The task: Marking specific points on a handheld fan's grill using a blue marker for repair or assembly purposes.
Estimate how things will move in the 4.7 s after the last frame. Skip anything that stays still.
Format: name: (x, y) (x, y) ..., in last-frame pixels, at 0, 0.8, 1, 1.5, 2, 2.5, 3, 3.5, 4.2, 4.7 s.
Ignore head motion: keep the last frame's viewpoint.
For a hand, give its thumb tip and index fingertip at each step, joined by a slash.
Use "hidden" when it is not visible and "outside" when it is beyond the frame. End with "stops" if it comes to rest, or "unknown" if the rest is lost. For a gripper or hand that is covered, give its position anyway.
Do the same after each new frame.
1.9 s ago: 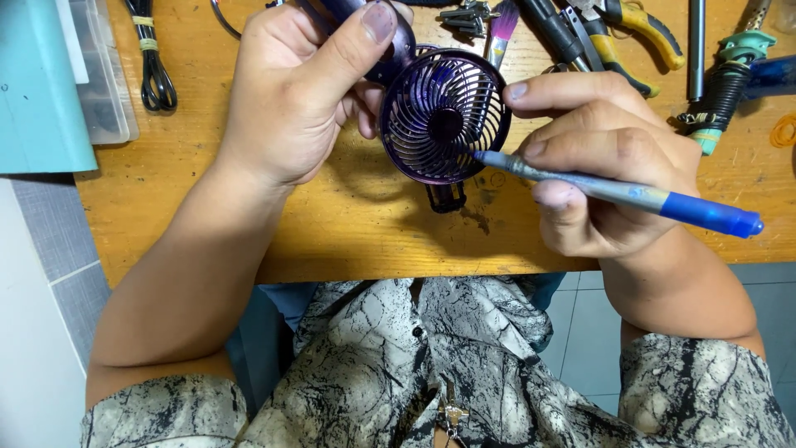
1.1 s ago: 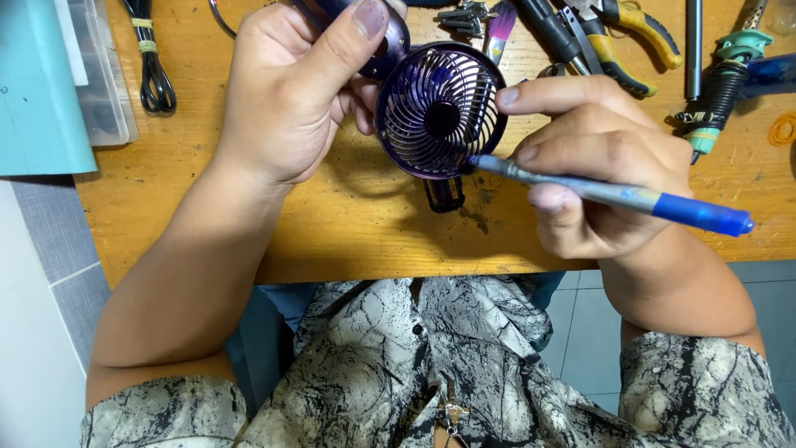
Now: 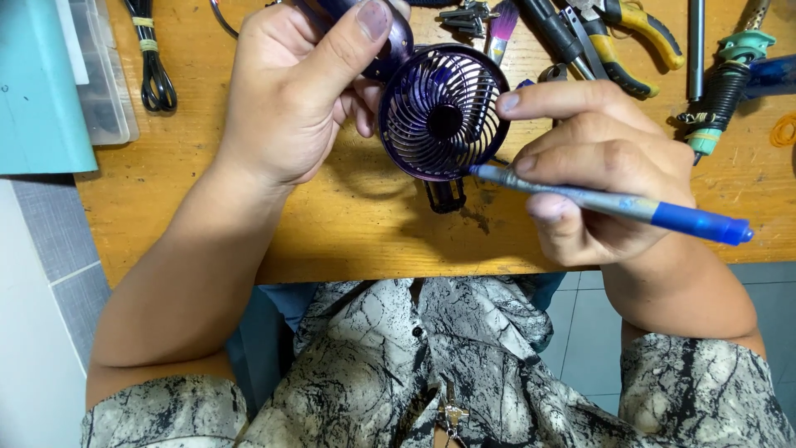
dark purple handheld fan housing with grill: (444, 119) (447, 123) (448, 126) (455, 130) (484, 93) (485, 72) (468, 63) (471, 63) (470, 74) (469, 72)
blue and silver marker: (612, 203) (622, 186) (620, 183) (606, 81) (616, 72) (628, 71) (685, 124) (638, 152) (620, 148) (627, 154)
left hand: (381, 13)/(390, 51) (384, 21)/(402, 42) (388, 22)/(400, 56) (401, 35)/(404, 60) (388, 44)/(421, 12) (414, 79)/(460, 67) (403, 56)/(443, 45) (408, 59)/(449, 39) stops
right hand: (540, 193)/(530, 173) (560, 171)/(549, 151) (558, 170)/(548, 145) (568, 81)/(567, 46) (553, 78)/(582, 40) (556, 80)/(608, 34) (661, 122)/(634, 64) (583, 141)/(585, 110) (566, 133)/(565, 113) (569, 140)/(566, 116)

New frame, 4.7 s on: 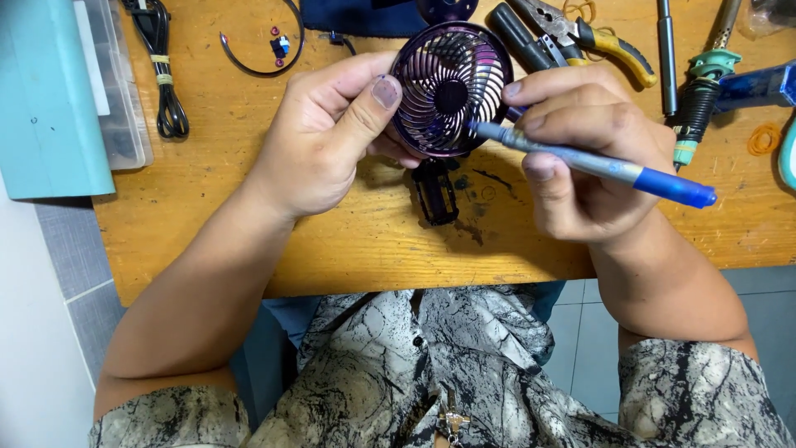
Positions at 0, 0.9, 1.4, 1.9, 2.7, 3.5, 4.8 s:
blue and silver marker: (592, 163) (588, 174) (571, 183) (566, 183) (582, 186) (589, 180) (605, 178)
right hand: (540, 152)/(538, 131) (536, 165)/(531, 148) (524, 178)/(515, 158) (518, 178)/(512, 157) (529, 180)/(523, 159) (536, 169)/(534, 151) (553, 170)/(542, 152)

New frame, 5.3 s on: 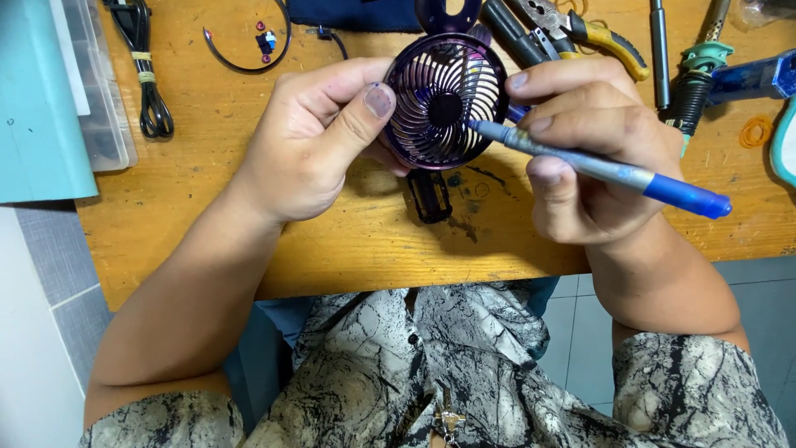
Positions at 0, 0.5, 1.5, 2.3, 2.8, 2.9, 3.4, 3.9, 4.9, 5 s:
blue and silver marker: (598, 167) (595, 174) (601, 179) (595, 187) (582, 190) (579, 193) (610, 181) (593, 192) (611, 177) (615, 180)
right hand: (544, 158)/(543, 133) (540, 164)/(539, 142) (542, 169)/(538, 155) (536, 176)/(532, 157) (523, 182)/(518, 168) (524, 186)/(518, 169) (548, 174)/(543, 157) (532, 180)/(526, 169) (553, 164)/(547, 145) (556, 170)/(547, 154)

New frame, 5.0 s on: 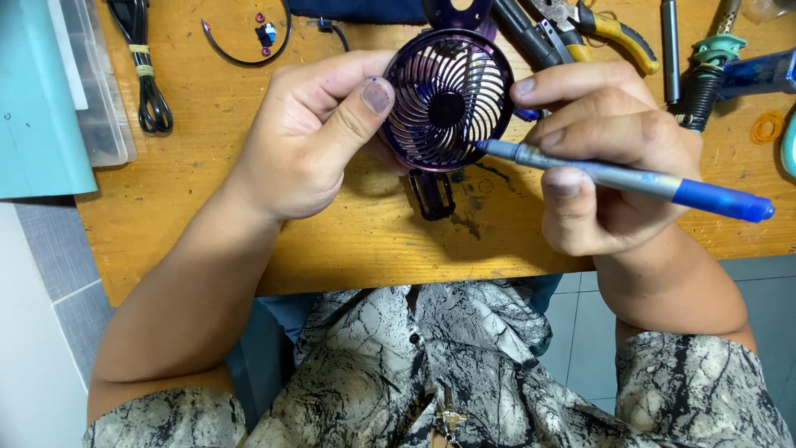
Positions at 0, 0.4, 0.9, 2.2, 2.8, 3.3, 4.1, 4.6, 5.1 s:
blue and silver marker: (624, 178) (611, 187) (625, 171) (637, 103) (591, 116) (612, 153) (582, 183) stops
left hand: (387, 88)/(427, 61) (387, 86)/(425, 59) (391, 89)/(434, 71) (394, 96)/(435, 78) (381, 100)/(430, 82) (375, 97)/(432, 48) stops
right hand: (563, 167)/(554, 150) (543, 176)/(538, 163) (561, 157)/(549, 143) (603, 103)/(616, 74) (532, 110)/(581, 107) (582, 167)/(580, 116) (533, 173)/(531, 147) (528, 175)/(521, 150) (528, 171)/(525, 146)

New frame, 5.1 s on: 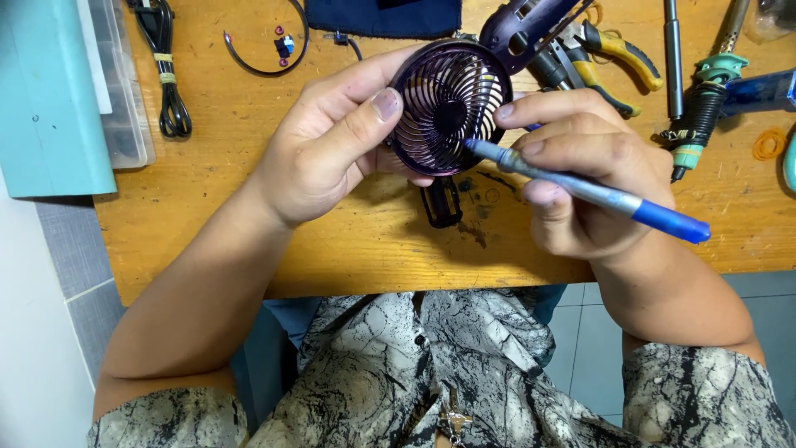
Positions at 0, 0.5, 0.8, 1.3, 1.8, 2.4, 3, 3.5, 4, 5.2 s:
right hand: (537, 180)/(533, 156) (543, 188)/(538, 163) (540, 192)/(534, 167) (538, 193)/(536, 165) (548, 189)/(538, 167) (534, 199)/(523, 176) (540, 197)/(533, 177) (541, 195)/(535, 179) (552, 188)/(542, 169) (545, 186)/(534, 164)

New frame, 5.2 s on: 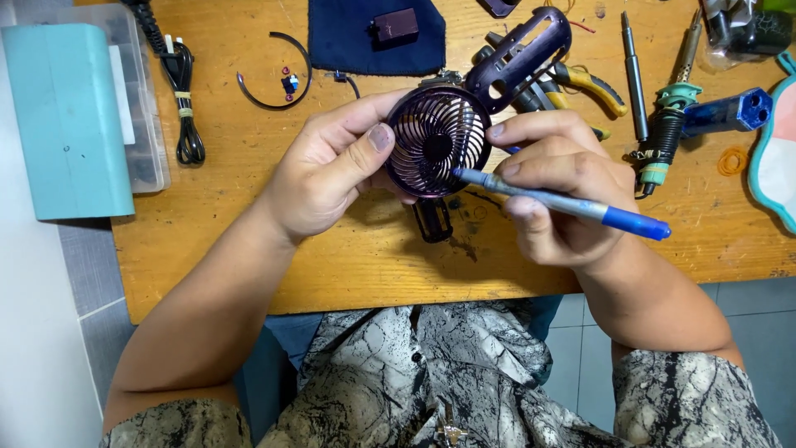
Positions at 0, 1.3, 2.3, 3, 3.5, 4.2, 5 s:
blue and silver marker: (562, 203) (569, 202) (572, 202) (584, 193) (561, 199) (571, 201) (571, 206)
right hand: (519, 198)/(510, 180) (526, 195)/(519, 176) (528, 198)/(517, 179) (550, 193)/(532, 168) (519, 196)/(513, 173) (523, 196)/(519, 178) (525, 204)/(518, 187)

